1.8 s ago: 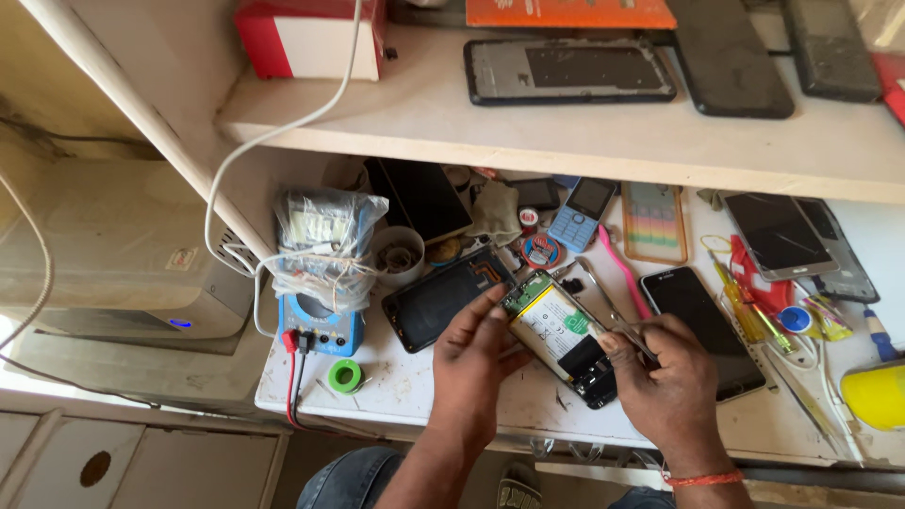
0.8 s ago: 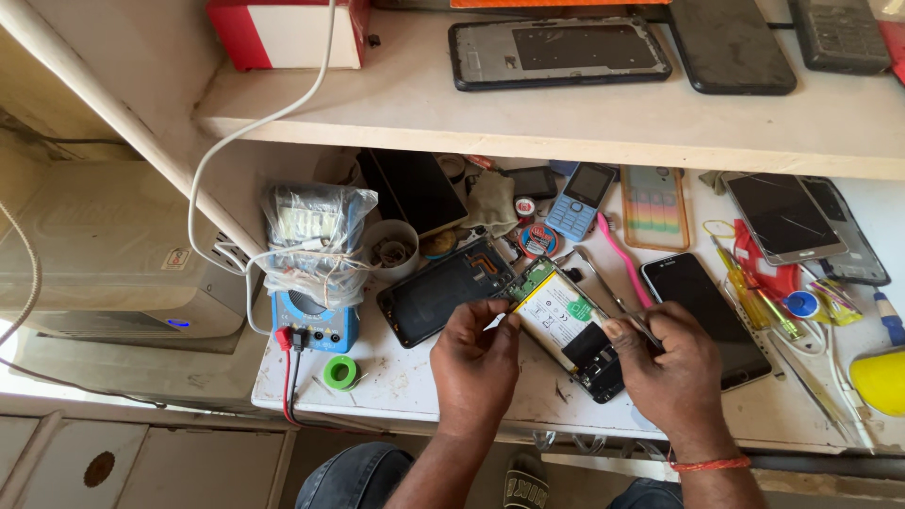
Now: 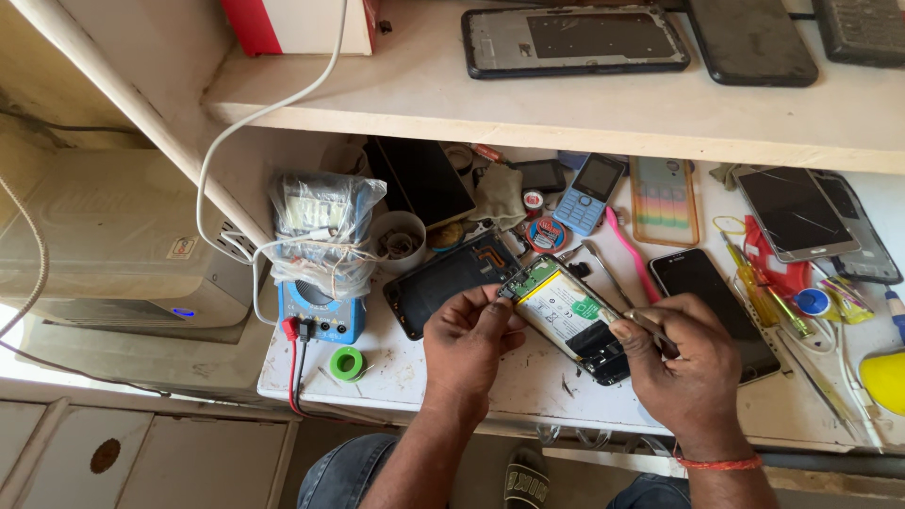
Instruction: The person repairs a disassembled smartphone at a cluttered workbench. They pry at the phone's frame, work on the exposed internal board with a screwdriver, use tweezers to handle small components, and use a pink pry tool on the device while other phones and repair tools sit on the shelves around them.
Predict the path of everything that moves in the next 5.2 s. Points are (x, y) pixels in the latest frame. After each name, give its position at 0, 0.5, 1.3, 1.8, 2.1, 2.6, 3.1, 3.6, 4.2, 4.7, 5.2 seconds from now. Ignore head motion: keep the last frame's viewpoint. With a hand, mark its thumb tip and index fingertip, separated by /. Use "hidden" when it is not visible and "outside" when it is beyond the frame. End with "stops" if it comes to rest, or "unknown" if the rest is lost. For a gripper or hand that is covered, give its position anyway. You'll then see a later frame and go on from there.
small green circuit board: (530, 277) (520, 289) (529, 278) (523, 291) (522, 293) (523, 291) (528, 286) (523, 287) (526, 284) (530, 280) (519, 299)

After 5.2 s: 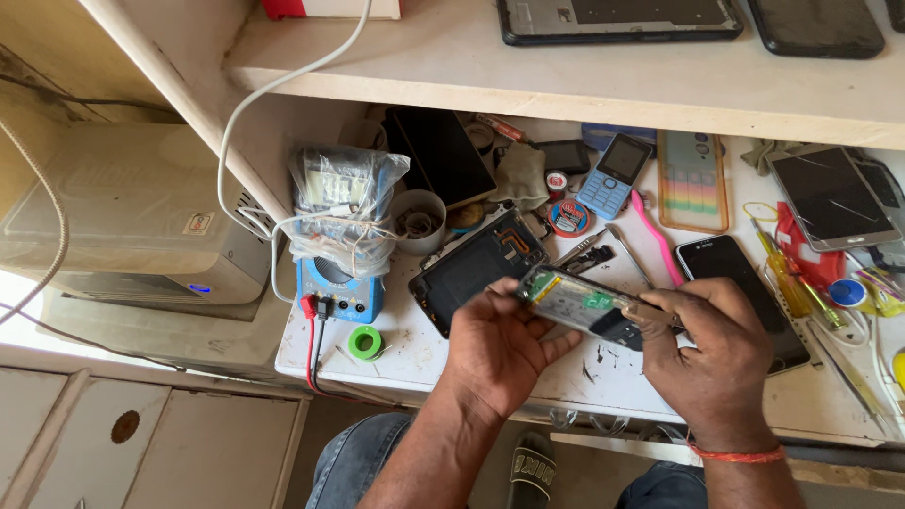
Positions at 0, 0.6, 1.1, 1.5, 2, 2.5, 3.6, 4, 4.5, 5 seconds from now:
opened smartphone with exposed battery: (594, 308) (599, 297) (604, 289) (604, 290) (601, 293) (596, 296) (623, 295) (668, 286) (662, 289) (657, 291)
metal tweezers: (659, 314) (668, 310) (683, 305) (684, 305) (679, 303) (678, 304) (707, 312) (755, 289) (721, 284) (727, 287)
small green circuit board: (537, 283) (546, 272) (556, 271) (557, 272) (552, 276) (544, 285) (504, 246) (564, 265) (478, 258) (510, 248)
left hand: (511, 297)/(519, 288) (510, 277)/(521, 259) (527, 280)/(538, 246) (524, 285)/(542, 254) (513, 279)/(533, 265) (527, 299)/(534, 261) (515, 265)/(517, 268) (560, 282)/(554, 273) (475, 276)/(472, 266) (513, 259)/(508, 241)
right hand: (635, 302)/(648, 291) (637, 300)/(654, 291) (649, 295)/(669, 286) (648, 295)/(671, 285) (643, 296)/(666, 287) (642, 298)/(665, 287) (666, 299)/(685, 297) (714, 291)/(716, 295) (700, 286)/(716, 313) (703, 271)/(697, 276)

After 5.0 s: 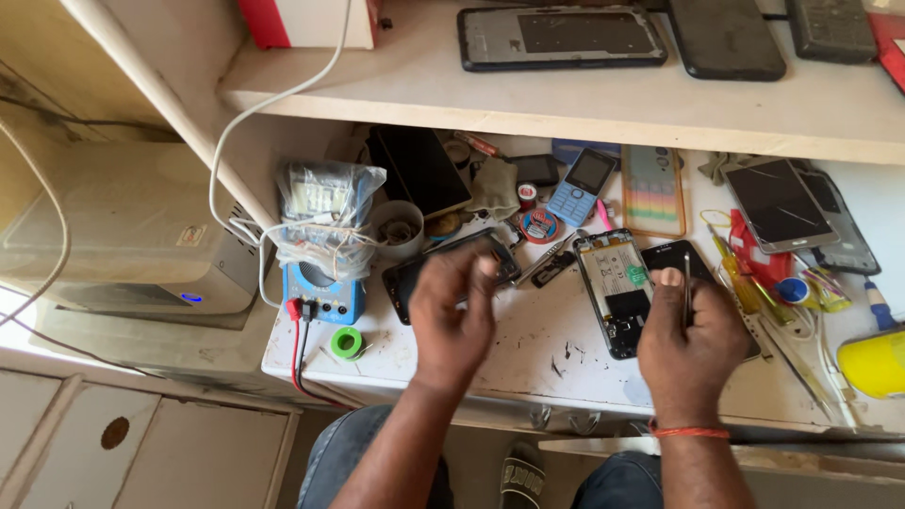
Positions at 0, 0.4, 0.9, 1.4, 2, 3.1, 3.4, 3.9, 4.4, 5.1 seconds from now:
metal tweezers: (687, 288) (648, 310) (591, 322) (597, 316) (596, 301) (596, 309) (602, 302) (573, 319) (575, 320) (563, 324)
small green circuit board: (485, 254) (505, 328) (494, 312) (499, 303) (496, 296) (495, 295) (498, 297) (489, 310) (493, 310) (497, 310)
left hand: (488, 264)/(483, 248) (515, 340)/(507, 321) (504, 315)/(495, 306) (496, 315)/(491, 306) (496, 307)/(490, 288) (499, 307)/(494, 289) (493, 308)/(494, 296) (496, 311)/(497, 303) stops
right hand: (665, 274)/(661, 279) (683, 289)/(604, 294) (551, 327)/(558, 308) (579, 301)/(576, 285) (570, 300)/(575, 282) (571, 315)/(575, 291) (565, 307)/(575, 285) (536, 309)/(542, 303) (541, 310)/(545, 305) (543, 310)/(534, 306)

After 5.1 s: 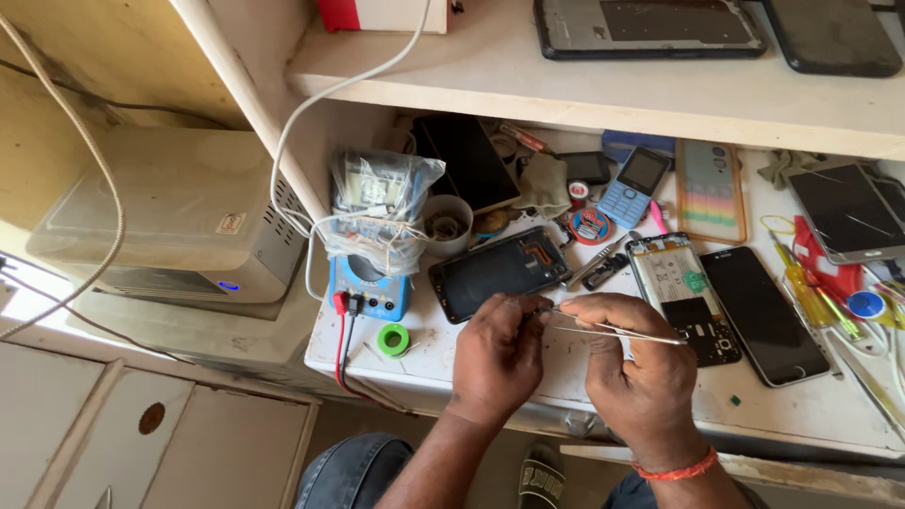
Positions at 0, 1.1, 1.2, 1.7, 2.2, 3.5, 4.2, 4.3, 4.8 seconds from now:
metal tweezers: (617, 329) (638, 303) (647, 303) (640, 318) (637, 321) (612, 334) (641, 309) (644, 313) (643, 317)
right hand: (593, 314)/(586, 310) (598, 311)/(616, 293) (606, 309)/(625, 292) (598, 311)/(610, 305) (594, 311)/(601, 310) (598, 323)/(585, 315) (601, 315)/(619, 299) (601, 316)/(620, 301) (598, 314)/(614, 305)

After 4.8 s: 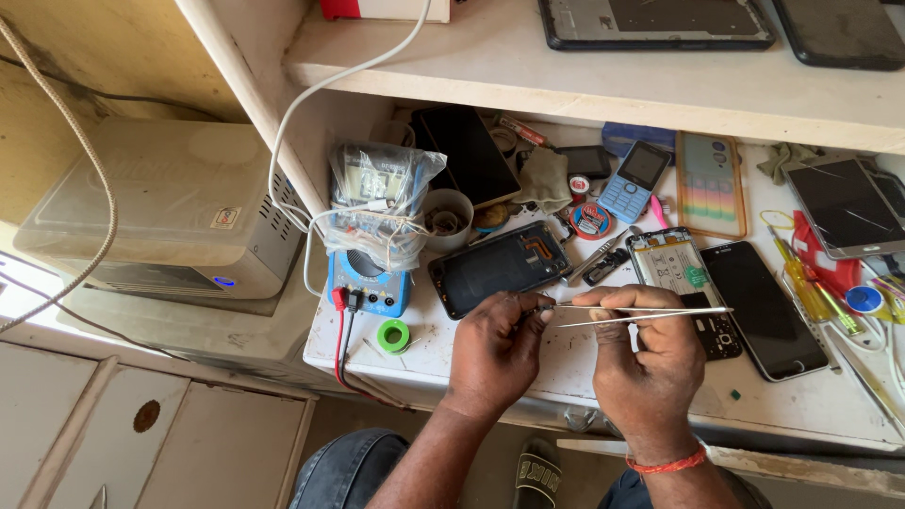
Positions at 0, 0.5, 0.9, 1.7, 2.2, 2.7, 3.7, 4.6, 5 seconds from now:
metal tweezers: (643, 312) (634, 318) (622, 326) (635, 301) (643, 298) (644, 314) (628, 325) (617, 329) (626, 314)
right hand: (598, 309)/(614, 300) (595, 307)/(602, 303) (596, 311)/(595, 310) (593, 308)/(607, 294) (601, 308)/(615, 292) (598, 309)/(610, 301) (590, 308)/(591, 307) (595, 312)/(584, 306) (587, 307)/(594, 303)

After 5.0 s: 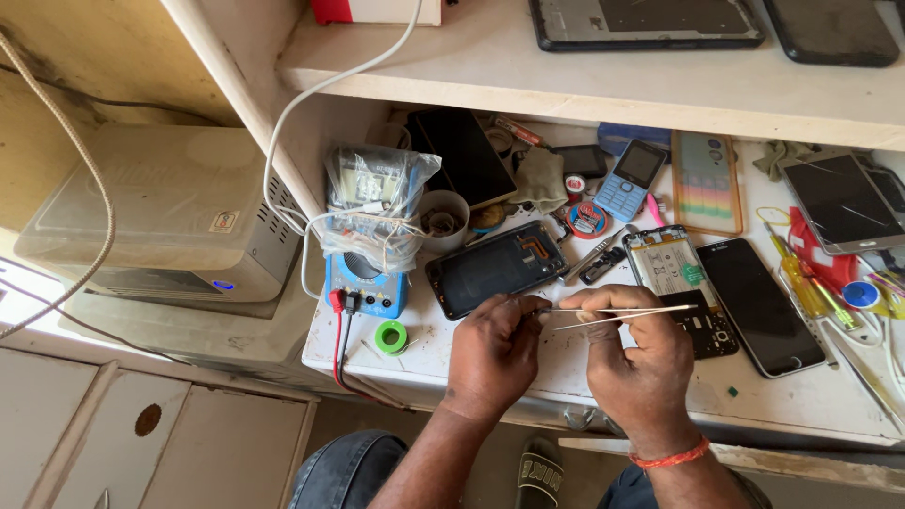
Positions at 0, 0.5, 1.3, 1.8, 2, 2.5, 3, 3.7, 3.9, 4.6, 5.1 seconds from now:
metal tweezers: (624, 312) (626, 306) (641, 307) (630, 317) (626, 324) (614, 320) (649, 298) (600, 335) (570, 336) (562, 314) (587, 328)
small green circuit board: (539, 311) (538, 310) (537, 309) (538, 310) (540, 309) (546, 312) (534, 301) (492, 277) (495, 284) (499, 280) (497, 289)
left hand: (540, 318)/(543, 306) (540, 317)/(545, 304) (539, 313)/(541, 301) (539, 315)/(542, 302) (539, 316)/(542, 303) (539, 319)/(547, 302) (534, 311)/(537, 293) (496, 296)/(489, 271) (501, 292)/(500, 273) (515, 282)/(508, 276) (513, 290)/(507, 285)
right hand: (585, 306)/(592, 302) (585, 307)/(599, 295) (596, 308)/(611, 296) (589, 305)/(594, 305) (590, 308)/(587, 305) (589, 317)/(580, 308) (630, 309)/(629, 299) (564, 312)/(586, 312) (545, 310)/(570, 310) (552, 299)/(570, 267) (581, 341)/(599, 351)

